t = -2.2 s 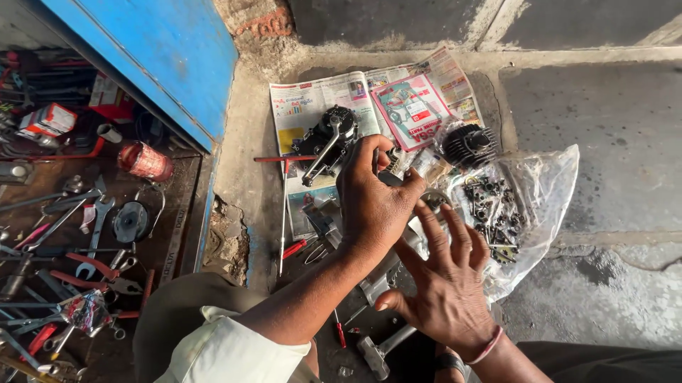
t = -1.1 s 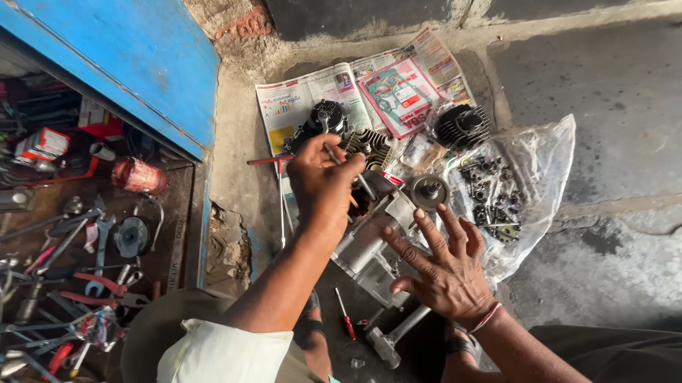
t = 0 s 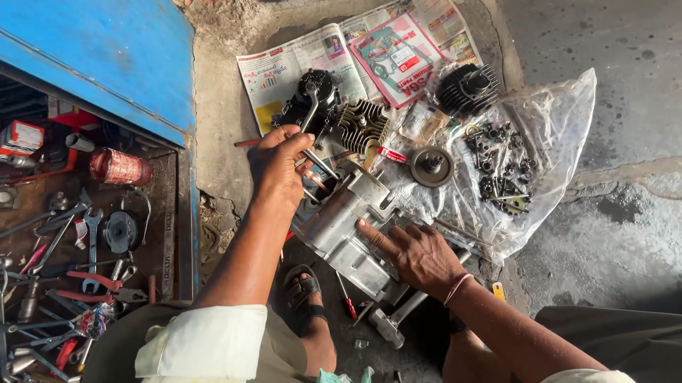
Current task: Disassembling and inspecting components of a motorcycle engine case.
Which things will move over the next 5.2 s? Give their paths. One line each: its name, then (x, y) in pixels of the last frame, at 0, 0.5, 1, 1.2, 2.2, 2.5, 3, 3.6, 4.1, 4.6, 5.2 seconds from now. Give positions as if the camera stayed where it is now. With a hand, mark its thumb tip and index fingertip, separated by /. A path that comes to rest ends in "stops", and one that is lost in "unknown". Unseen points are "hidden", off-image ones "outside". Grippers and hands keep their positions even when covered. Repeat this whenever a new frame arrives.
silver engine crankcase: (357, 232) (353, 229) (350, 227) (350, 222) (370, 217) (375, 214) (379, 209) (344, 205) (343, 200) (350, 192) (362, 189)
left hand: (309, 136)/(300, 131) (305, 135)/(300, 132) (299, 133)/(296, 131) (300, 132)/(297, 132) (346, 206)/(356, 140) (342, 248)/(366, 198) (311, 238)/(332, 188) (284, 156)/(264, 136) (289, 150)/(272, 129) (291, 145)/(269, 123) (292, 138)/(273, 120)
right hand: (395, 249)/(365, 221) (396, 255)/(370, 219) (406, 253)/(376, 223) (401, 253)/(374, 226) (431, 218)/(431, 179) (426, 229)/(441, 195) (421, 254)/(439, 223) (399, 221)/(389, 185) (390, 198)/(331, 184) (413, 218)/(355, 201) (405, 244)/(372, 222)

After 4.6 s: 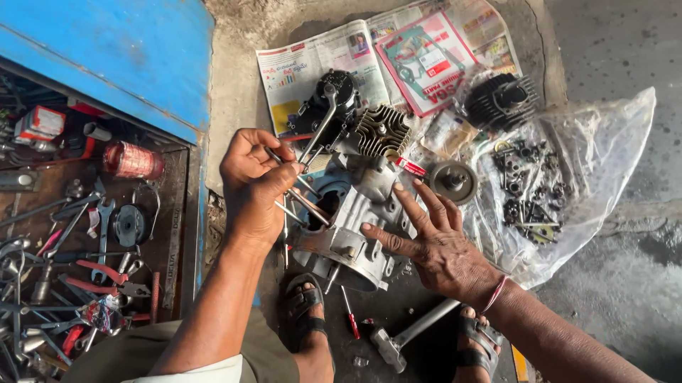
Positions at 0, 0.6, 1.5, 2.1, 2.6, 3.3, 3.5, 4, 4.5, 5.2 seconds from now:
silver engine crankcase: (357, 226) (371, 222) (368, 221) (343, 238) (340, 246) (350, 239) (361, 249) (401, 248) (406, 241) (392, 251)
left hand: (296, 171)/(275, 145) (298, 162)/(280, 141) (301, 165)/(280, 144) (301, 174)/(279, 151) (301, 178)/(273, 139) (310, 157)/(285, 161) (315, 184)/(280, 175) (378, 299)/(353, 252) (320, 245)/(321, 220) (352, 261)/(356, 240)
right hand: (427, 252)/(363, 230) (416, 273)/(383, 248) (414, 271)/(397, 252) (397, 230)/(345, 214) (442, 272)/(387, 249) (400, 267)/(431, 237) (413, 261)/(442, 229) (416, 236)/(426, 198) (451, 210)/(426, 206) (414, 265)/(431, 201)

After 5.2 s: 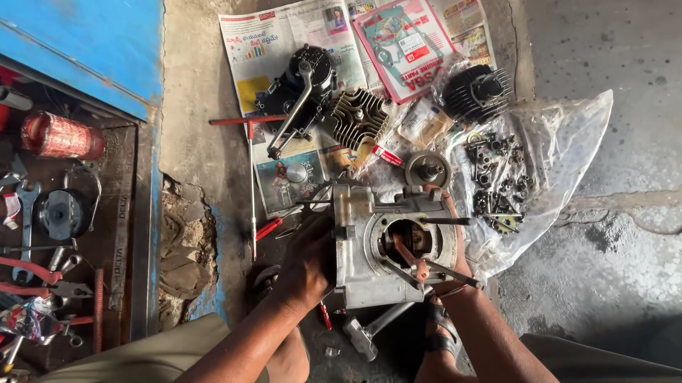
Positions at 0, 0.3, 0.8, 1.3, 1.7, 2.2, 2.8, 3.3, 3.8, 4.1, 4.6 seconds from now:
silver engine crankcase: (389, 243) (388, 248) (382, 253) (387, 239) (394, 237) (388, 253) (368, 213) (362, 245) (367, 240) (359, 231) (352, 208)
metal-handled sledge hammer: (387, 317) (387, 317) (387, 317) (387, 317) (387, 317) (387, 317) (387, 317) (387, 317) (387, 317) (400, 309) (429, 320)
left hand: (349, 254)/(354, 232) (343, 247)/(343, 237) (335, 248)/(345, 233) (343, 253)/(350, 233) (341, 251)/(333, 179) (473, 287)/(505, 229) (347, 111)/(299, 84) (315, 193)/(247, 102) (371, 175)/(308, 182) (360, 172)/(317, 165) (341, 163)/(304, 160)
right hand: (411, 257)/(425, 190) (427, 216)/(426, 194) (411, 223)/(422, 190) (412, 231)/(432, 190) (419, 248)/(436, 190) (431, 203)/(421, 187) (443, 217)/(407, 191) (482, 191)/(419, 194) (445, 253)/(443, 241) (374, 327)/(368, 308) (408, 318)/(404, 297)

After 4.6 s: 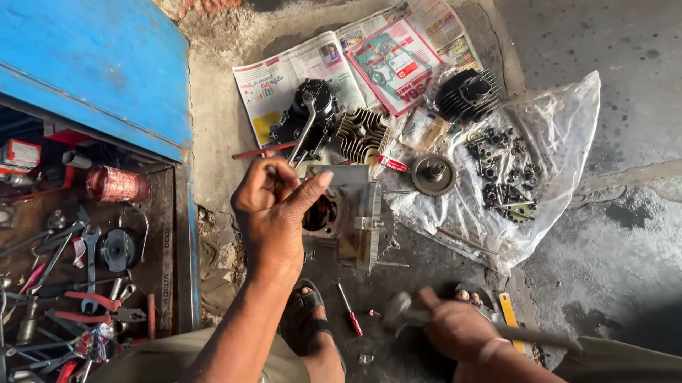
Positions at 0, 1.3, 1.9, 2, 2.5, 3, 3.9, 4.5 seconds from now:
silver engine crankcase: (343, 216) (341, 212) (341, 217) (341, 214) (343, 218) (336, 218) (383, 221) (367, 238)
metal-handled sledge hammer: (453, 324) (439, 258) (431, 267) (439, 264) (434, 270) (455, 277) (424, 308) (424, 308)
left hand: (329, 179)/(297, 181) (307, 181)/(279, 192) (304, 181)/(277, 191) (303, 182)/(277, 192) (295, 182)/(269, 190) (243, 180)/(250, 189) (362, 196)/(356, 203) (325, 251)/(323, 236)
right hand: (433, 326)/(426, 304) (433, 242)/(417, 248) (424, 242)/(409, 246) (431, 242)/(414, 248) (429, 245)/(417, 240) (445, 287)/(462, 254) (393, 272)/(406, 245) (388, 266)/(394, 243)

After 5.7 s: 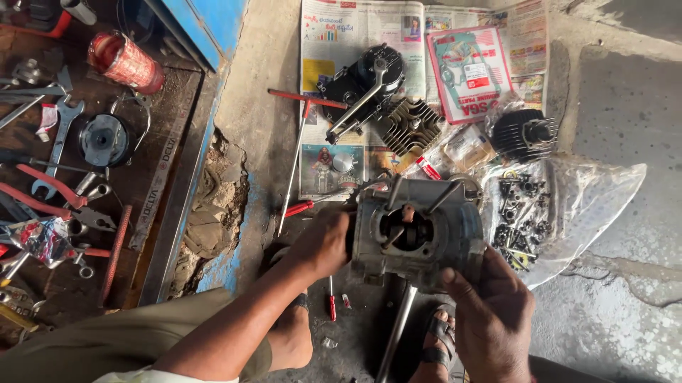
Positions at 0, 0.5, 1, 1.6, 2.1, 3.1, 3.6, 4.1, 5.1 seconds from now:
silver engine crankcase: (416, 234) (488, 264) (543, 306) (565, 321) (520, 308) (492, 292) (525, 316) (447, 304) (433, 294)
left hand: (344, 239)/(348, 232) (433, 262)/(425, 266) (435, 314)/(452, 288) (405, 320)/(410, 291) (386, 292)/(396, 259) (393, 285)/(393, 265) (439, 338)/(458, 260) (374, 198)/(394, 215) (345, 195)/(372, 201)
right hand: (448, 273)/(454, 242) (596, 280)/(561, 251) (657, 358)/(643, 310) outside outside/(672, 355) (601, 368)/(616, 330) (615, 359)/(614, 326) (417, 368)/(462, 313) (457, 322)/(460, 296)

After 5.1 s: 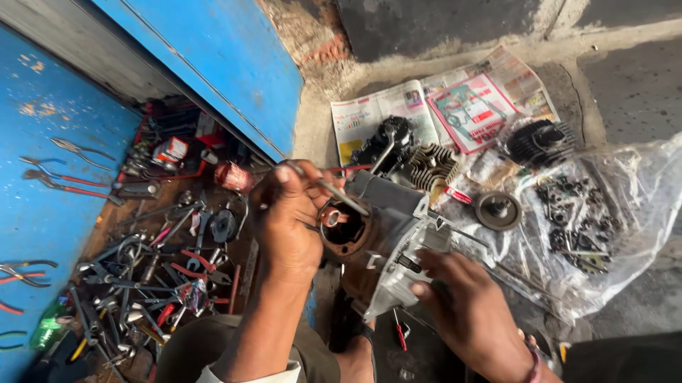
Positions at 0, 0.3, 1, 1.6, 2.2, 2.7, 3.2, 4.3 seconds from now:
silver engine crankcase: (378, 243) (385, 239) (379, 248) (383, 217) (403, 218) (405, 209) (425, 220) (417, 249)
left hand: (278, 169)/(310, 179) (324, 177)/(346, 195) (375, 217)/(369, 214) (490, 251)/(477, 243) (496, 224)/(489, 216) (521, 204)/(508, 180) unknown
right hand: (425, 277)/(426, 257) (413, 277)/(418, 273) (451, 258)/(436, 261) (439, 232)/(428, 222) (476, 226)/(475, 223) (485, 222)/(472, 221) (473, 231)/(462, 224) (432, 230)/(433, 214)

